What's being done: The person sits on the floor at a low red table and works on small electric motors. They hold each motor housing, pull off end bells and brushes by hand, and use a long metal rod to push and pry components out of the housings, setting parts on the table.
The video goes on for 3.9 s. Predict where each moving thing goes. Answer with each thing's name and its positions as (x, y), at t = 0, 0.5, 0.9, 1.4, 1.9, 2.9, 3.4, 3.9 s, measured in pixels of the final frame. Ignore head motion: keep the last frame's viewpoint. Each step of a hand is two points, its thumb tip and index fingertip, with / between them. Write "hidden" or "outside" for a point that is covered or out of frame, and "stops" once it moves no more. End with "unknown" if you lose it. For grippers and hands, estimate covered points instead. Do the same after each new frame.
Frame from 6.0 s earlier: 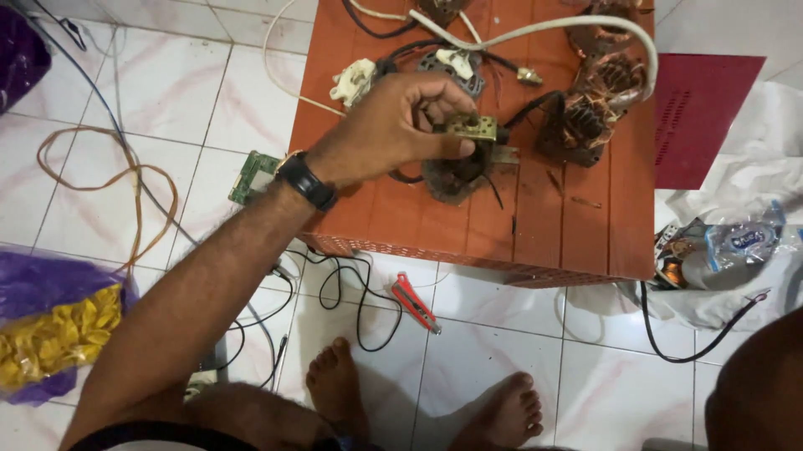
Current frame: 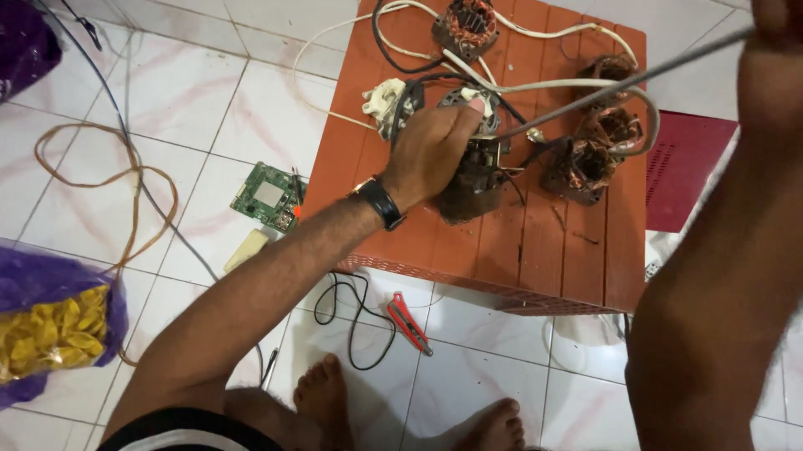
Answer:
long metal screwdriver with red handle: hidden hidden (663, 146) (591, 271) (590, 271) (570, 259) (571, 279) (572, 294)
left hand: (475, 107)/(459, 145) (475, 100)/(461, 145) (472, 103)/(459, 148) (462, 157)/(460, 163) (462, 154)/(477, 136) (458, 146)/(465, 143) (455, 151)/(477, 144) (456, 156)/(477, 147)

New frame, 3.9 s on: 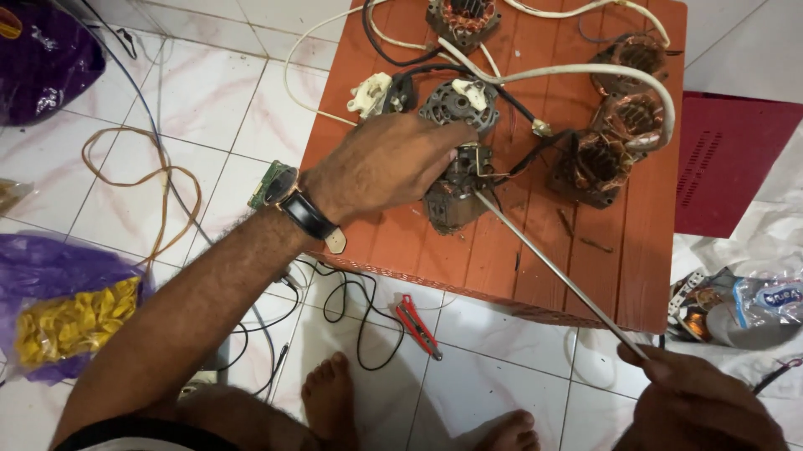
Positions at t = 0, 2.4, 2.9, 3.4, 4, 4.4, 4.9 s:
long metal screwdriver with red handle: (592, 306) hidden hidden (656, 192) (659, 293) stops
left hand: (444, 150)/(469, 140) (443, 157)/(460, 139) (451, 160)/(452, 150) (441, 164)/(455, 159) (434, 151)/(436, 152) (461, 150)/(451, 159) (487, 139)/(459, 139)

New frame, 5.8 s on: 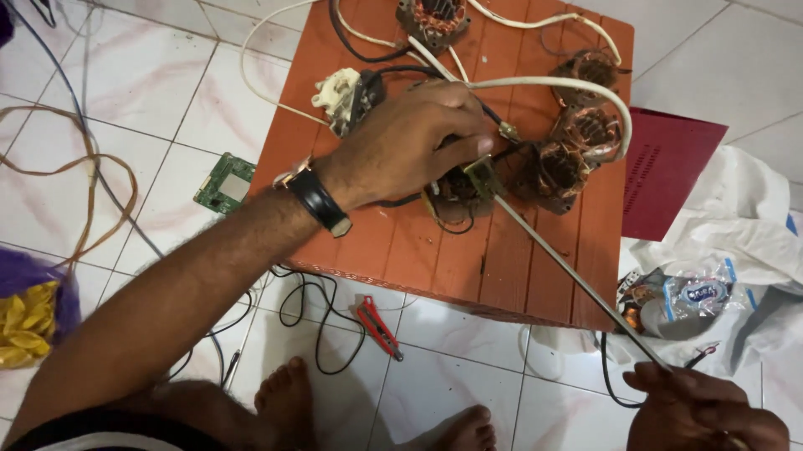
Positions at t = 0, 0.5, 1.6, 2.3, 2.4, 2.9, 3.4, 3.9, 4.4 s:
small electric motor with brass bracket: (463, 188) (471, 184) (470, 183) (477, 182) (476, 181) (480, 186) (483, 188) (487, 193) (487, 197)
long metal screwdriver with red handle: (605, 306) (601, 279) (581, 262) (583, 268) (584, 268) (594, 282) (587, 278) (579, 281) (576, 280)
left hand: (482, 145)/(479, 145) (475, 169)/(505, 146) (470, 163)/(502, 133) (466, 163)/(493, 137) (464, 160)/(489, 134) (473, 172)/(490, 152) (478, 173)/(490, 157) (478, 177)/(492, 164) (471, 179)/(501, 163)
right hand: (751, 443)/(713, 419) (772, 425)/(688, 382) (709, 376)/(664, 352) (708, 378)/(663, 350) (715, 388)/(664, 353) (700, 416)/(676, 362) (707, 416)/(665, 378) (707, 411)/(656, 371) (708, 401)/(654, 370)

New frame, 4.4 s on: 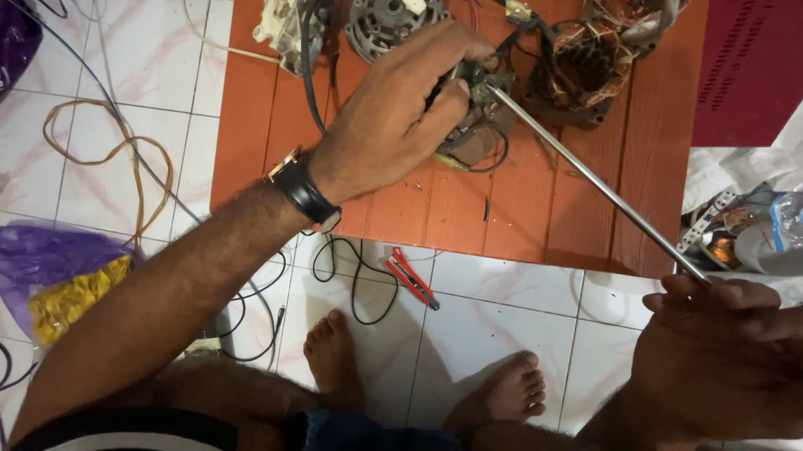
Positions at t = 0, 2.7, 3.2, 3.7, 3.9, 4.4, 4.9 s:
small electric motor with brass bracket: (474, 113) (463, 119) (467, 120) (478, 130) (479, 123) (476, 108) (455, 90)
long metal screwdriver with red handle: (630, 212) hidden (644, 217) (665, 201) (657, 203) (561, 321) (527, 363)
left hand: (449, 90)/(488, 58) (439, 99)/(481, 77) (443, 113)/(492, 68) (455, 118)/(501, 84) (460, 106)/(506, 68) (462, 96)/(501, 49) (462, 79)/(500, 2)

